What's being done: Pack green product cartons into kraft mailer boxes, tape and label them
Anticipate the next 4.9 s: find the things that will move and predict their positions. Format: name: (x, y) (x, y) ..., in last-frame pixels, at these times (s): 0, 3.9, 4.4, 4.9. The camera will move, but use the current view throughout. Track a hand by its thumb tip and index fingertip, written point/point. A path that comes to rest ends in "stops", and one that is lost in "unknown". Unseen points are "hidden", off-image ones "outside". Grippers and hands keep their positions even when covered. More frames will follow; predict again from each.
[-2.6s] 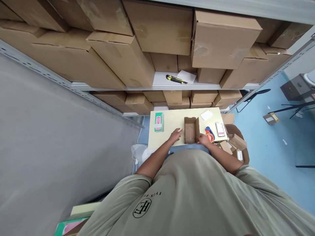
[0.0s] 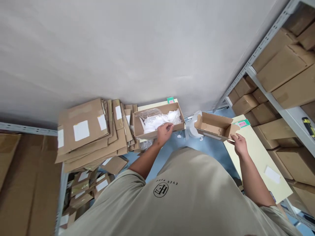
kraft mailer box: (216, 127) hidden (170, 106) (156, 117)
clear plastic padding: hidden hidden (158, 97) (163, 115)
left hand: (172, 125)/(173, 125) (135, 112)/(136, 113) (152, 108)/(151, 109) (172, 122)/(171, 122)

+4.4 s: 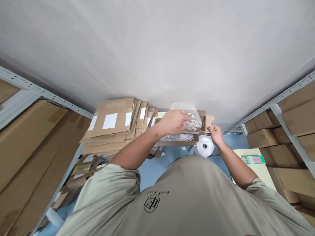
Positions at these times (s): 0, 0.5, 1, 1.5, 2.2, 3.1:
kraft mailer box: (192, 123) (179, 130) (182, 129) (192, 130) (255, 187) (266, 210)
clear plastic padding: (190, 116) (183, 129) (186, 131) (198, 132) (254, 188) (268, 212)
left hand: (181, 124)/(181, 125) (190, 138)/(188, 138) (184, 134)/(183, 124) (191, 140)/(197, 130) unknown
right hand: (206, 126)/(208, 123) (198, 130)/(199, 128) (199, 131)/(200, 131) (212, 139)/(212, 140) (267, 217)/(263, 214) outside

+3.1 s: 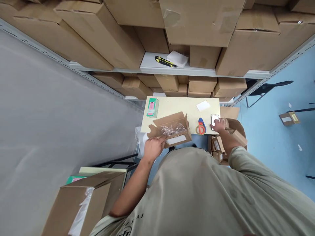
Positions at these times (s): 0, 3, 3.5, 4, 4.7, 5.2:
kraft mailer box: (171, 130) (174, 121) stops
green and pink product carton: (153, 108) (176, 119) (177, 123) (177, 123) (173, 123) (173, 122)
left hand: (163, 140)/(167, 136) (168, 124)/(171, 117) (172, 130)/(175, 121) (171, 127)/(175, 120) (144, 138)/(145, 135) (140, 159)/(138, 157)
right hand: (210, 125)/(213, 123) (183, 124)/(185, 124) (184, 126)/(185, 126) (185, 126)/(185, 126) (184, 126)/(186, 125) (182, 125)/(184, 125)

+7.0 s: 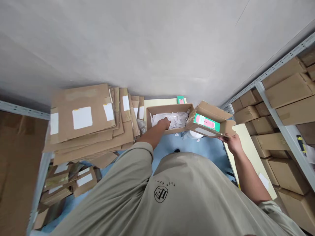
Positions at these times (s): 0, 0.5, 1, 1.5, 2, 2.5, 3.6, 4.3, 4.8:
kraft mailer box: (209, 122) (212, 123) (212, 125) (208, 125) (205, 124) (204, 124) (217, 127) hidden hidden
green and pink product carton: (207, 123) (209, 125) (209, 127) (204, 125) (198, 125) (204, 125) (213, 128) hidden hidden
crumpled white paper: hidden (182, 120) (191, 116) (209, 109) (207, 123) (206, 128) (213, 131) hidden hidden
left hand: (172, 130)/(172, 123) (179, 125)/(181, 118) unknown
right hand: (221, 133)/(223, 133) (223, 135)/(224, 135) (223, 138)/(224, 137) (216, 134)/(218, 133) (214, 134)/(216, 134) (215, 134)/(216, 135) (227, 141)/(227, 141) unknown

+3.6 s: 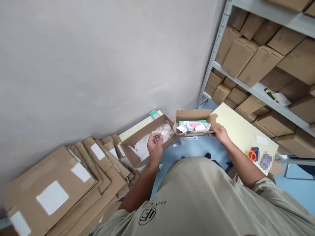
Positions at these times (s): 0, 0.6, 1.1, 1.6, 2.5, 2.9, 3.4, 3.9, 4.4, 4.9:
kraft mailer box: (194, 124) hidden hidden (245, 128) (242, 130) (243, 130) (239, 131) (239, 131) (239, 129) (242, 127)
green and pink product carton: (193, 125) hidden hidden (242, 130) (240, 131) (240, 131) hidden hidden hidden hidden
blue and orange tape dispenser: (253, 154) (253, 154) (253, 154) (253, 154) (253, 154) (253, 154) (253, 149) (250, 139) (246, 128) (245, 127)
crumpled white paper: (194, 128) hidden hidden (241, 131) (240, 131) hidden hidden hidden hidden hidden
left hand: (162, 135)/(160, 135) (220, 124)/(215, 122) (242, 128)/(241, 125) (237, 128)/(239, 125) (237, 131)/(237, 129) (238, 130)/(245, 125) (233, 131)/(237, 131) (231, 131)/(237, 130) (233, 128)/(236, 128) (243, 120)/(239, 122)

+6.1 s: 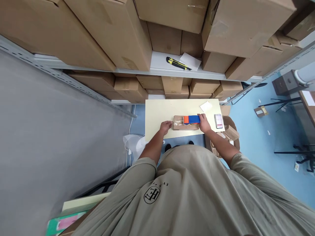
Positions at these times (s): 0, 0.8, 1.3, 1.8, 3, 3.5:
blue and orange tape dispenser: (192, 120) (192, 119) (217, 117) (211, 119) (211, 120) (211, 123)
left hand: (174, 120)/(173, 122) (180, 130)/(182, 113) (180, 130)/(180, 113) (189, 130)/(189, 114) (195, 128)/(197, 119) (195, 128)/(197, 119)
right hand: (200, 123)/(196, 114) (200, 120)/(196, 114) (222, 118)/(219, 112) (216, 120)/(210, 113) (201, 122)/(198, 120) (201, 125)/(199, 123)

